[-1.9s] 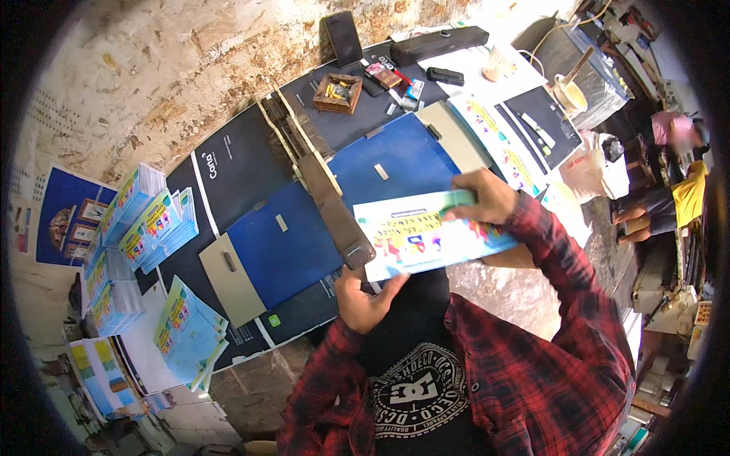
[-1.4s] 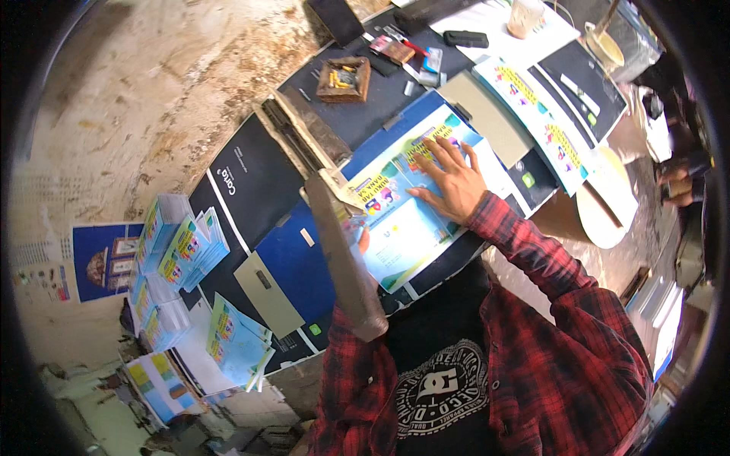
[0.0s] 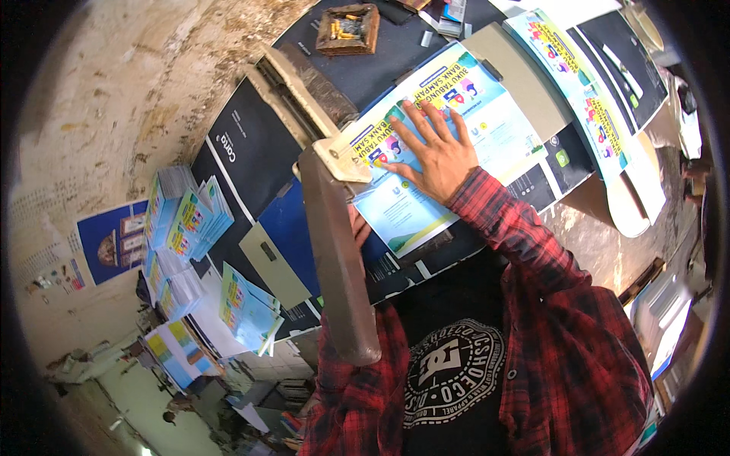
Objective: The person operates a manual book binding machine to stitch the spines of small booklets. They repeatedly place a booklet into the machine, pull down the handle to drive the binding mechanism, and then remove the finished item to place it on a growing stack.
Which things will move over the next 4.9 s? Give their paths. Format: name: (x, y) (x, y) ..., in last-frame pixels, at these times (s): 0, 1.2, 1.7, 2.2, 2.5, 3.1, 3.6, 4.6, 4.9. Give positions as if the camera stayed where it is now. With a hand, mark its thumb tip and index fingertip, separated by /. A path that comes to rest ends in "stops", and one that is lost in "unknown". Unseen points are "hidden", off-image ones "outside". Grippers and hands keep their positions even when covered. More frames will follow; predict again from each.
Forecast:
light blue printed booklet: (431, 157) (440, 157) (435, 159) (409, 160) (397, 178) (407, 160) (396, 164) (356, 192) (352, 192)
binding machine's brown lever handle: (339, 256) (358, 209) (401, 183) (401, 183) (401, 183) (347, 230) (334, 260) stops
left hand: (351, 208)/(351, 199) (413, 210)/(372, 187) (409, 209)/(376, 183) (383, 226)/(353, 206) (378, 227)/(347, 207) (372, 223)/(343, 207) (345, 217)/(324, 208) (295, 233)/(311, 224) (294, 227)/(308, 219)
right hand: (389, 167)/(394, 120) (372, 260)/(357, 203) (455, 117)/(471, 71) (470, 112)/(472, 78) (437, 127)/(450, 68) (370, 261)/(353, 205) (432, 171)/(437, 115) (385, 202)/(386, 149) (386, 196)/(386, 146)

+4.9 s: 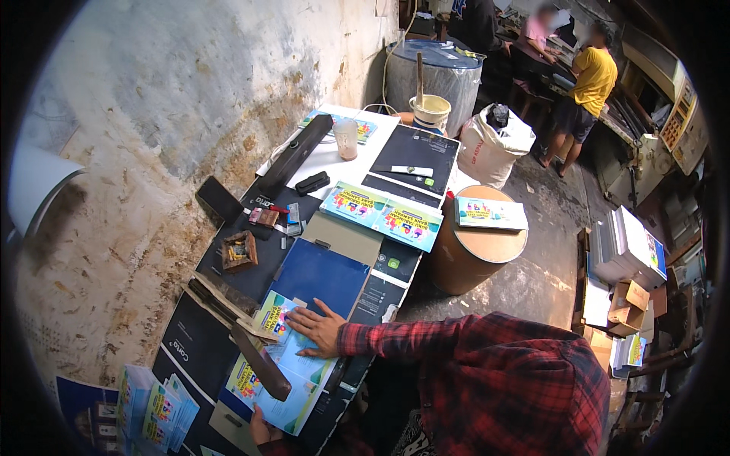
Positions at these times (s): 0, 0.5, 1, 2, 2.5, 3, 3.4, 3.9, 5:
light blue printed booklet: (283, 361) (286, 353) (298, 352) (307, 333) (291, 360) (287, 382) (284, 374) (302, 405) outside
binding machine's brown lever handle: (260, 361) (260, 361) (256, 362) (312, 280) (312, 280) (287, 354) (266, 359) stops
left hand: (252, 403)/(262, 397) (301, 378)/(271, 374) (308, 373)/(276, 371) (305, 377)/(274, 374) (293, 392)/(264, 390) (294, 399)/(264, 397) (266, 419)/(245, 421) (263, 450)/(265, 443) outside
right hand: (303, 351)/(289, 318) (304, 339)/(293, 310) (248, 392)/(241, 329) (325, 280)/(322, 278) (286, 283)/(289, 281) (309, 391)/(273, 352) (260, 325)/(268, 291) (321, 368)/(313, 328) (365, 332)/(355, 297)

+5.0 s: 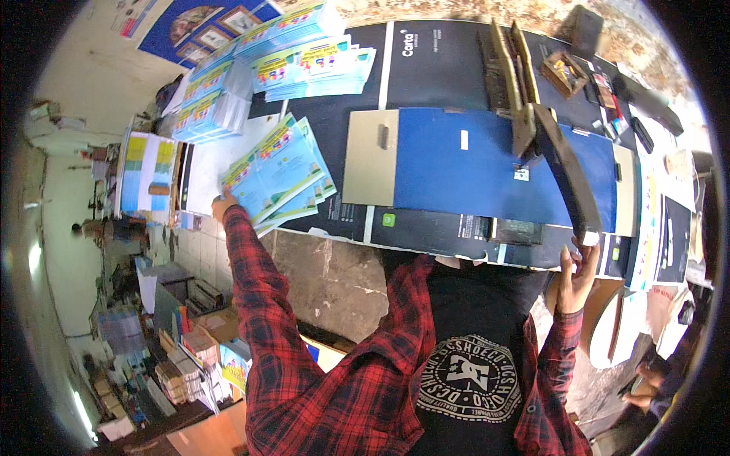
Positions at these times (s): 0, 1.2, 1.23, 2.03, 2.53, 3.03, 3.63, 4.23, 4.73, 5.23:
light blue printed booklet: (271, 171) (291, 173) stops
light blue printed booklet: (648, 226) (637, 222) (636, 222) (636, 214) (555, 271) (562, 217) (542, 214) (548, 193) (525, 180) (536, 181)
left hand: (228, 184)/(221, 197) (259, 220)/(247, 193) (269, 229)/(259, 200) (474, 322)/(505, 292) (499, 246)/(500, 241) (507, 209)/(513, 201) (454, 204)/(460, 196) (458, 169)/(463, 174) (434, 156)/(434, 156) (457, 149)/(459, 152)
right hand: (564, 250)/(591, 226) (630, 221)/(650, 237) (630, 221)/(650, 237) (638, 211)/(648, 220) (553, 239)/(562, 218) (562, 201)/(583, 187) (548, 217)/(568, 196) (555, 184)/(575, 169) (540, 166)/(561, 147) (547, 165)/(569, 145)

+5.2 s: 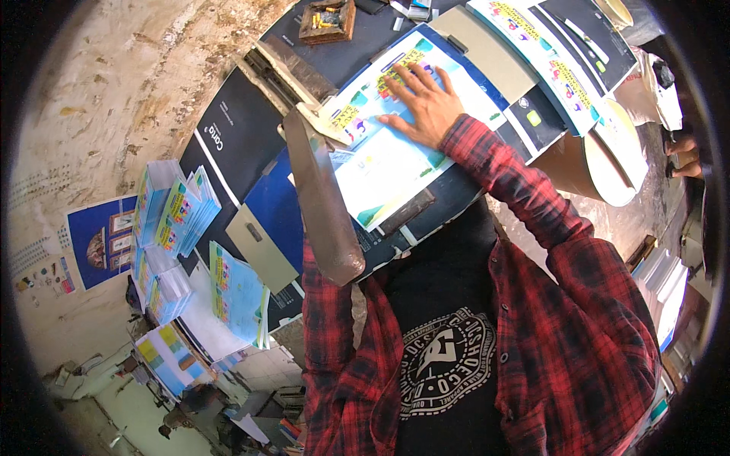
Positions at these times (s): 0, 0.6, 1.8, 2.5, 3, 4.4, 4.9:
light blue printed booklet: (397, 135) (413, 120) (410, 121) (408, 108) (370, 150) (340, 179) (338, 181)
binding machine's brown lever handle: (323, 196) (323, 196) (326, 180) (318, 190) stops
left hand: (318, 173)/(327, 167) (359, 176)/(331, 164) (396, 178)/(354, 158) (385, 179)/(351, 159) (369, 188)/(336, 172) (285, 219)/(295, 215) (297, 206)/(280, 203)
right hand: (387, 116)/(394, 74) (382, 128)/(379, 83) (360, 209)/(343, 144) (460, 72)/(458, 32) (342, 69)/(297, 23) (366, 182)/(365, 132) (378, 171)/(372, 122)

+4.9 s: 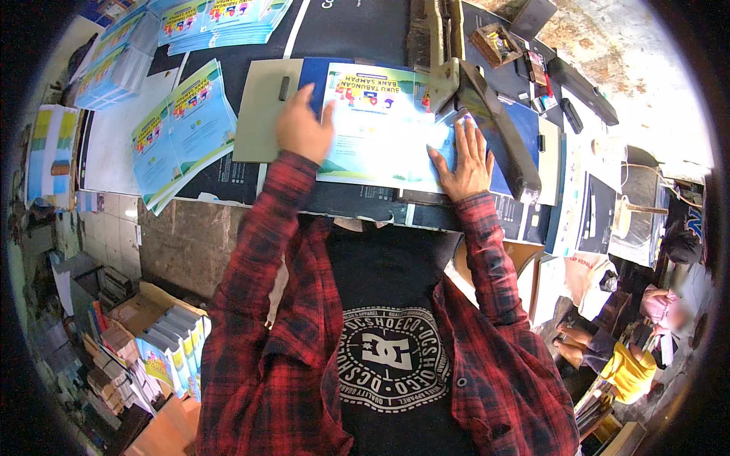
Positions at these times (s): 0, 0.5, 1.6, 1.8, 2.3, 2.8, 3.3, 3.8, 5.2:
light blue printed booklet: (394, 128) (408, 130) (407, 132) (405, 133) (399, 134) (389, 129) (395, 120) (378, 123) (411, 126)
left hand: (341, 110)/(326, 93) (416, 165)/(400, 124) (330, 107)/(326, 114) (328, 109)/(327, 117) (318, 108)/(322, 115) (313, 108)/(314, 118) (366, 161)/(360, 119) (377, 152)/(362, 114) unknown
right hand: (431, 152)/(455, 120) (505, 110)/(512, 88) (424, 151)/(448, 124) (424, 151)/(450, 123) (416, 155)/(438, 118) (404, 145)/(434, 118) (418, 142)/(447, 118) (472, 19)/(499, 25) (451, 128)/(471, 127)

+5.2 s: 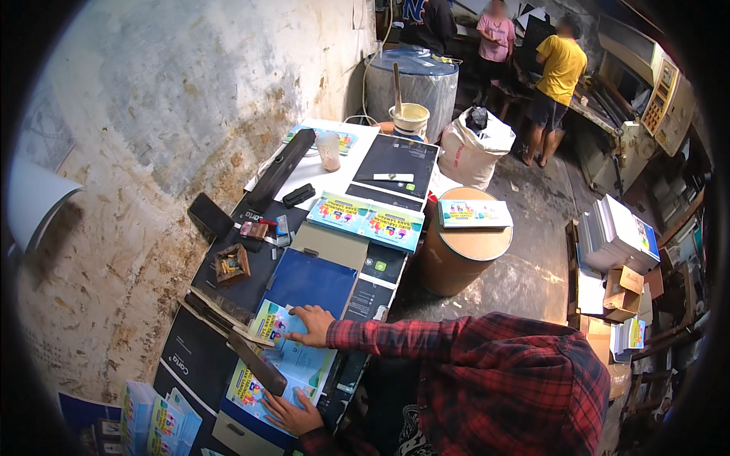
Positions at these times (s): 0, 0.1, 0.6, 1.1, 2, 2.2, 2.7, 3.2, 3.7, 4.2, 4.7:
light blue printed booklet: (281, 365) (280, 365) (279, 365) (278, 364) (279, 363) (278, 363) (276, 372) (273, 386) (274, 387) (271, 391) (268, 394)
right hand: (286, 338)/(292, 313) (285, 337)/(291, 312) (284, 335)/(292, 311) (287, 336)/(294, 313) (288, 339)/(293, 317) (288, 337)/(294, 315) (285, 336)/(292, 315) (278, 346)/(287, 328) (276, 347)/(285, 330) (249, 337)/(252, 312) (286, 395)/(259, 352)

